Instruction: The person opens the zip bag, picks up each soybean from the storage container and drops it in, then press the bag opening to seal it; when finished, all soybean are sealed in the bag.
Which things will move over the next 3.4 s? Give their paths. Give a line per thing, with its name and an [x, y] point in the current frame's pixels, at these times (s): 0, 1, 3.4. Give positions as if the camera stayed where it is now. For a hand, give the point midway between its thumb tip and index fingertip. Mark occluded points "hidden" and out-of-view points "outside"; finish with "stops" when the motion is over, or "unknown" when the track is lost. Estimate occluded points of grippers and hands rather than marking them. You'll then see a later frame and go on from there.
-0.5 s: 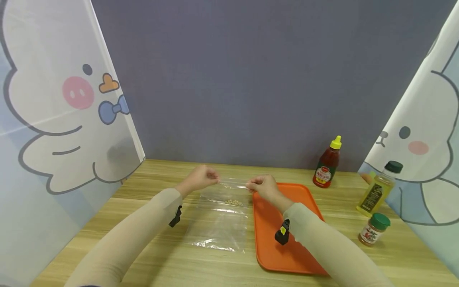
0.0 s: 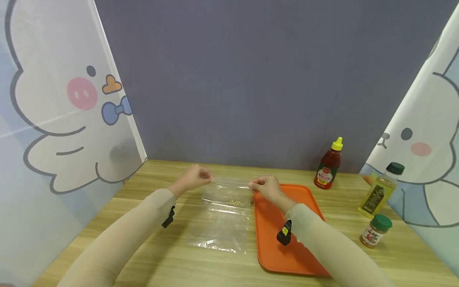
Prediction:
left hand: [210, 183] [201, 183] [194, 181]
right hand: [249, 187] [248, 188] [250, 176]

